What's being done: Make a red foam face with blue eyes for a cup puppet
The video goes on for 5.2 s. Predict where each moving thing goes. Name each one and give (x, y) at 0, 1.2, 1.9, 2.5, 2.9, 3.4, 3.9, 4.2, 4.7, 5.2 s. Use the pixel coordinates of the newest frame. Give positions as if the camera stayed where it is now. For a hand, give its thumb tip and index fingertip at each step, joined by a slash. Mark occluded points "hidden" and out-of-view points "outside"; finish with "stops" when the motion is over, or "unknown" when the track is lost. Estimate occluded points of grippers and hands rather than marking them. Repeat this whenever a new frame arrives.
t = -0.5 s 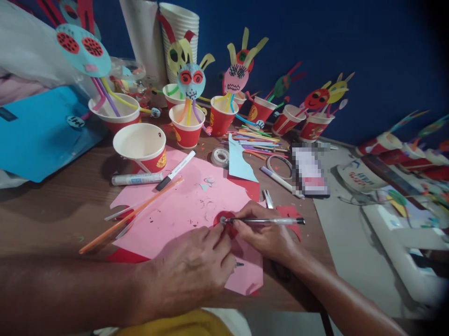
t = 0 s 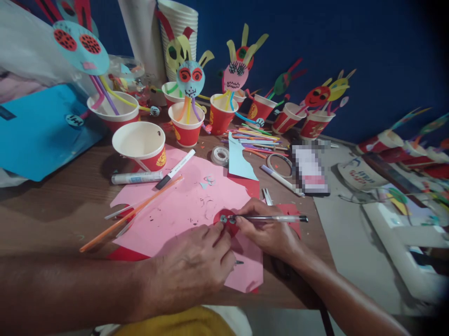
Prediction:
black gel pen with clear barrel: (271, 218) (285, 201) (284, 199) (265, 213) (264, 216) (267, 214) (268, 214) (268, 215) (301, 194) (327, 188)
black pen cap: (238, 262) (238, 262) (238, 262) (238, 262) (238, 262) (238, 262) (238, 262) (238, 262) (238, 262) (236, 245)
left hand: (224, 260)/(224, 254) (221, 259)/(224, 253) (228, 258)/(225, 255) (222, 261)/(225, 256) (223, 262)/(223, 256) (225, 262)/(223, 254) (225, 262)/(225, 253) (225, 262)/(224, 253) (224, 261)/(223, 255) (237, 251)/(236, 250)
right hand: (240, 218)/(240, 221) (252, 199)/(254, 200) (256, 200)/(256, 201) (237, 219)/(238, 219) (236, 220)/(238, 221) (238, 219)/(240, 221) (238, 217)/(240, 219) (239, 217)/(240, 219) (266, 189)/(267, 188) (308, 175)/(295, 181)

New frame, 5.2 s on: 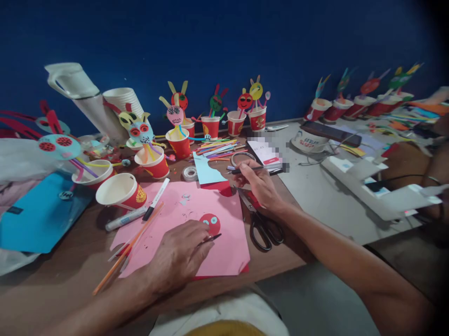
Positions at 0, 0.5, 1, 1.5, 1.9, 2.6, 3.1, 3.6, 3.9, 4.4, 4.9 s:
black gel pen with clear barrel: (258, 168) (256, 175) (230, 194) (232, 205) (231, 212) (227, 213) (210, 185) (216, 185) (206, 189) (205, 192) (207, 197)
black pen cap: (212, 238) (191, 206) (191, 213) (197, 216) (201, 221) (198, 222) (184, 191) (198, 185) (189, 188) (187, 189) (185, 193)
left hand: (210, 242)/(213, 242) (189, 208)/(193, 207) (190, 215)/(199, 213) (193, 218)/(202, 220) (197, 226)/(205, 229) (195, 227)/(206, 230) (168, 198)/(173, 183) (178, 201)/(186, 194) (186, 203)/(186, 203) (182, 200)/(183, 205) (163, 188)/(165, 194)
right hand: (241, 165)/(239, 172) (233, 177)/(232, 178) (233, 186)/(218, 195) (225, 203)/(222, 208) (221, 214)/(217, 215) (218, 215)/(215, 217) (231, 181)/(222, 182) (224, 186)/(216, 183) (221, 194)/(209, 190) (221, 198)/(211, 195) (219, 198)/(212, 195)

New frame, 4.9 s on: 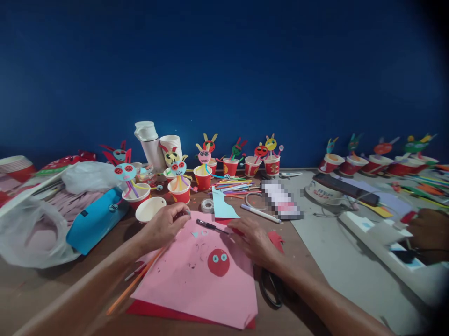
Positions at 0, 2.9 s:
left hand: (190, 215)/(190, 220) (189, 210)/(191, 210)

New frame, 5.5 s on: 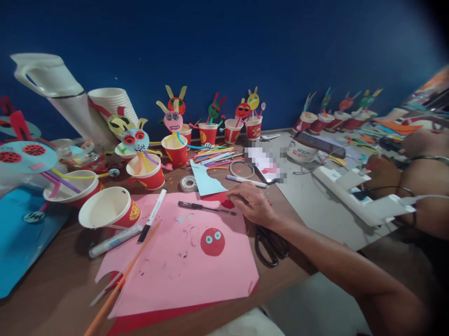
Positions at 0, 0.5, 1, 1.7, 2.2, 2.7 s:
right hand: (232, 197)/(227, 198) (233, 197)/(228, 198) (230, 204)/(225, 206) (226, 209)/(223, 211) stops

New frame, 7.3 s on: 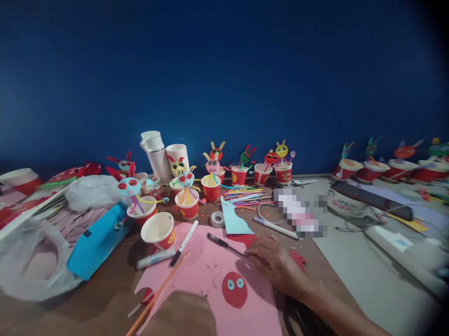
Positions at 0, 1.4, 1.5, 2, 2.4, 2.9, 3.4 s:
red round face with blue eyes: (234, 289) (230, 286) (230, 285) (228, 278) (230, 279) stops
right hand: (250, 256)/(247, 258) (237, 294)/(226, 279) (236, 289)/(225, 277) (239, 276)/(231, 263) (249, 270)/(239, 267) (255, 253)/(250, 252) (255, 251)/(252, 251)

